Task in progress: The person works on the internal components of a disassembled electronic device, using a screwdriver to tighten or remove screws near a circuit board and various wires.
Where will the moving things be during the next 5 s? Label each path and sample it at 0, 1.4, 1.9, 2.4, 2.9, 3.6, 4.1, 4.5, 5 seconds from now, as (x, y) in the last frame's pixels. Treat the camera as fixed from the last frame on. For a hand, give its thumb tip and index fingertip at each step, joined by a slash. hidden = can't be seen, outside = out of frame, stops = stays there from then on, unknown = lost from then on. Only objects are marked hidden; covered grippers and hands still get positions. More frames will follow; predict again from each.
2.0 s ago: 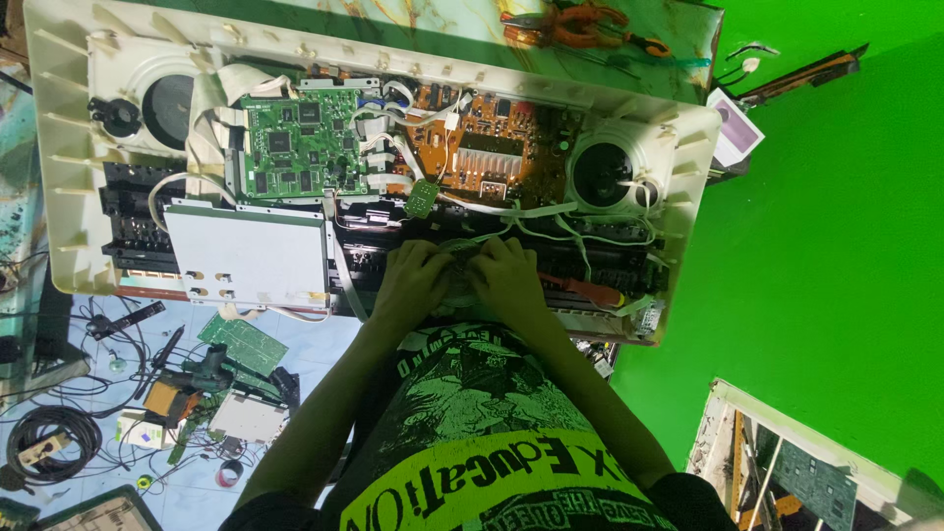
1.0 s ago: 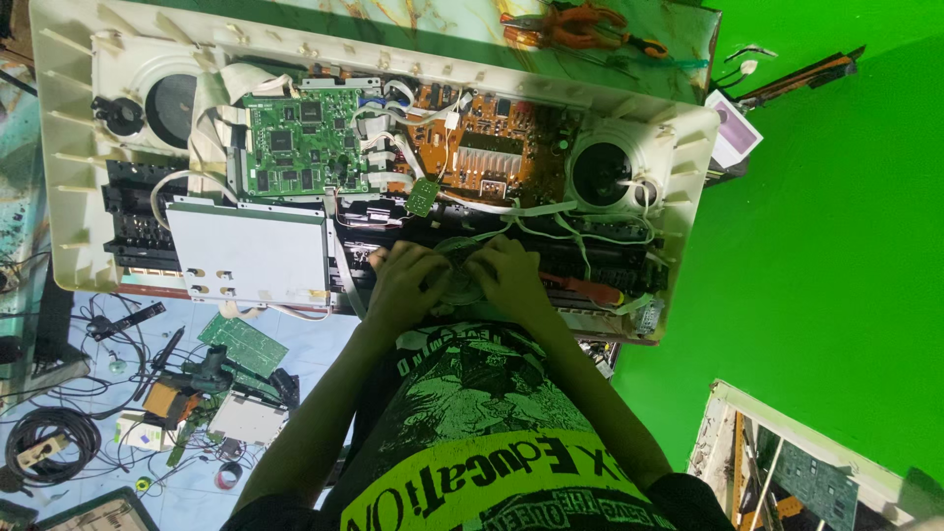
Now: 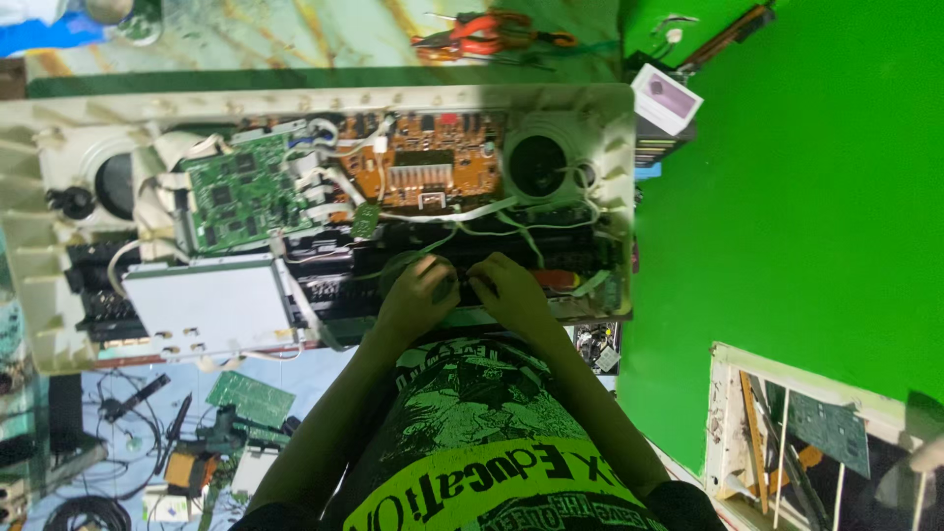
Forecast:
red screwdriver with yellow cap: (543, 277) (541, 267) (550, 262) (578, 283) (579, 281) (590, 247) (623, 217) (616, 217) (618, 207)
left hand: (457, 294)/(452, 274) (532, 284)/(532, 273) (546, 298)/(538, 283) (558, 310)/(550, 301) (563, 296)/(549, 284) (565, 262)/(556, 245) (572, 240)/(566, 229) (561, 236)/(556, 226) (561, 236)/(562, 223)
right hand: (473, 282)/(472, 276) (540, 284)/(552, 268) (565, 288)/(557, 276) (581, 321)/(572, 304) (574, 323)/(569, 301) (583, 287)/(592, 245) (627, 259)/(625, 225) (617, 250)/(621, 220) (617, 239)/(625, 210)

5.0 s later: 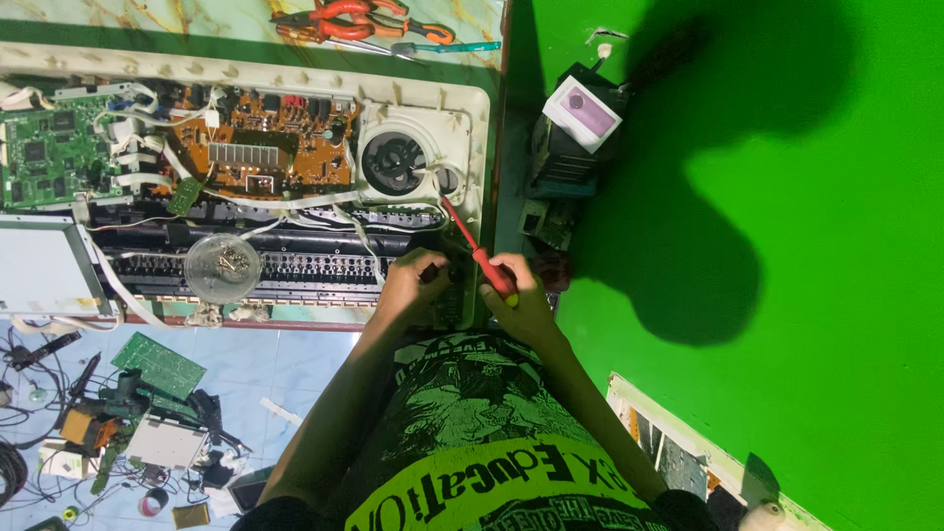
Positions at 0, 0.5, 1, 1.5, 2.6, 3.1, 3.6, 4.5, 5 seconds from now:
left hand: (442, 274)/(444, 261) (447, 276)/(450, 261) (452, 293)/(456, 275) (461, 290)/(455, 277) (465, 292)/(467, 278) (448, 282)/(450, 266) (444, 275)/(448, 255) (441, 270)/(446, 251) (435, 272)/(448, 259)
right hand: (483, 289)/(495, 262) (477, 299)/(481, 270) (488, 274)/(494, 256) (485, 282)/(489, 263) (486, 284)/(489, 265) (479, 289)/(485, 265) (483, 285)/(489, 266) (482, 275)/(493, 265) (487, 269)/(497, 262)

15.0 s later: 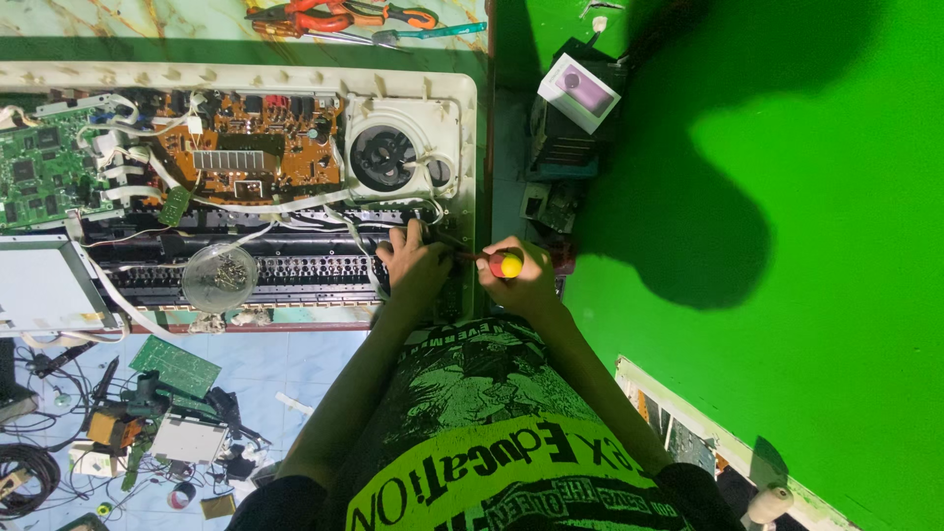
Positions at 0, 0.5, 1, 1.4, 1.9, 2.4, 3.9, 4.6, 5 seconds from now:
red screwdriver with yellow cap: (485, 258) (483, 258) (480, 257) (475, 254) (464, 250) (461, 246) (463, 248) (464, 253) (463, 258)
right hand: (479, 260)/(491, 254) (476, 260)/(487, 252) (471, 260)/(481, 255) (461, 262)/(478, 252) (449, 260)/(466, 246) (454, 255)/(460, 233) (458, 252)/(459, 233) (451, 262)/(458, 238) (465, 260)/(450, 244)

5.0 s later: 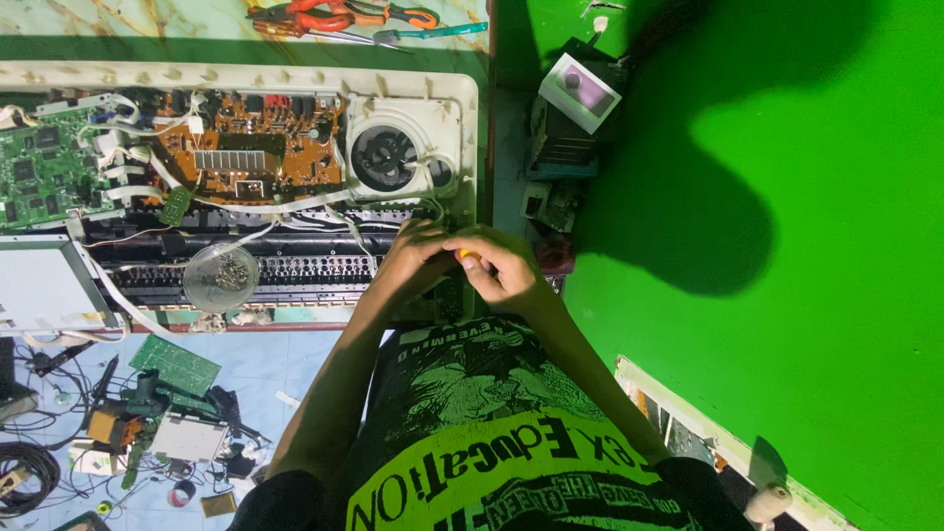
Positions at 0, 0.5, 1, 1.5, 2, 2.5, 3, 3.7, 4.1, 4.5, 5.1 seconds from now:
left hand: (448, 255)/(454, 241) (453, 264)/(461, 243) (450, 267)/(455, 243) (441, 266)/(450, 245) (449, 263)/(451, 243) (450, 267)/(451, 246) (447, 272)/(447, 242) (448, 270)/(446, 238) (451, 260)/(453, 237) (451, 267)/(454, 242) (462, 274)/(460, 244)
right hand: (464, 258)/(448, 241) (451, 267)/(448, 244) (451, 272)/(448, 247) (462, 265)/(448, 244) (462, 267)/(445, 243) (452, 275)/(443, 250) (444, 277)/(443, 247) (452, 269)/(445, 249) (459, 261)/(444, 245) (447, 276)/(453, 250) (483, 269)/(454, 252)

